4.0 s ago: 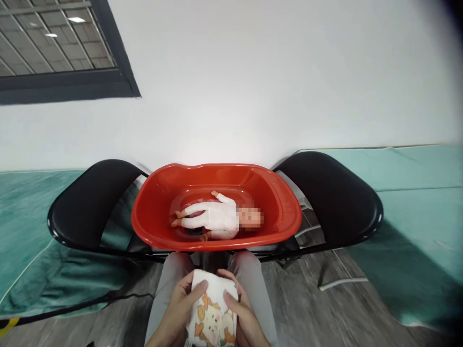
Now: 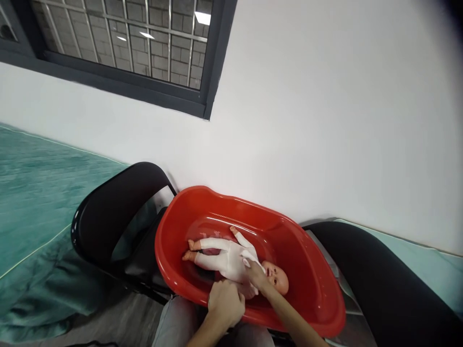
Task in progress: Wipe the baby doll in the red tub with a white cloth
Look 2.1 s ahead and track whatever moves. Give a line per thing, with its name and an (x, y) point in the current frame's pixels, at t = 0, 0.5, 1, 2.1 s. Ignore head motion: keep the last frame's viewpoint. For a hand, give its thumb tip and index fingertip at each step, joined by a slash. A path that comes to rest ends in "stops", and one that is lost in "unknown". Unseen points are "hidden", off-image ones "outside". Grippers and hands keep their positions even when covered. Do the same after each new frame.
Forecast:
white cloth with cartoon print: (248, 262) (252, 267) (256, 273) (264, 289)
left hand: (239, 292)/(235, 294) (244, 290)/(244, 276) (237, 293)/(234, 295) (240, 274)/(243, 269)

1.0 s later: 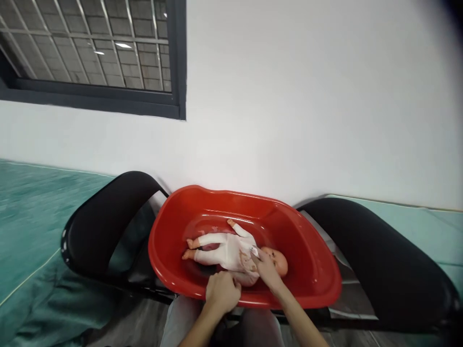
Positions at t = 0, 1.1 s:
white cloth with cartoon print: (252, 258) (262, 272)
left hand: (234, 280)/(234, 282) (239, 262)/(243, 258)
right hand: (247, 249)/(242, 249) (272, 280)/(267, 271)

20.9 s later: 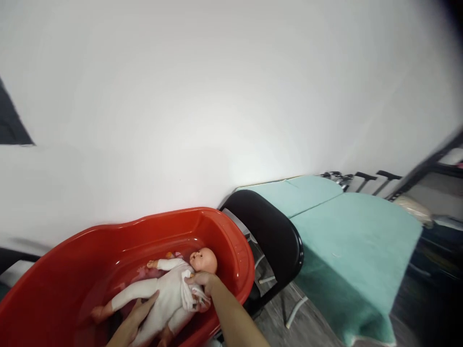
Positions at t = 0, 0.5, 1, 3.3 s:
baby doll with white body: hidden (181, 272) (303, 254) (377, 248)
white cloth with cartoon print: hidden (201, 270) (339, 249) hidden

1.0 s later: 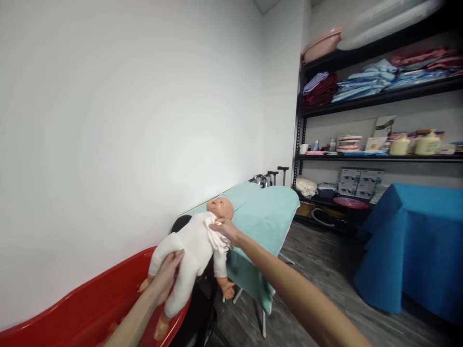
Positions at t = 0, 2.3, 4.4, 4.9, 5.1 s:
baby doll with white body: (194, 249) (225, 224) hidden outside outside
white cloth with cartoon print: (218, 234) hidden hidden outside outside
left hand: (189, 247)/(190, 243) (223, 244)/(214, 240) unknown

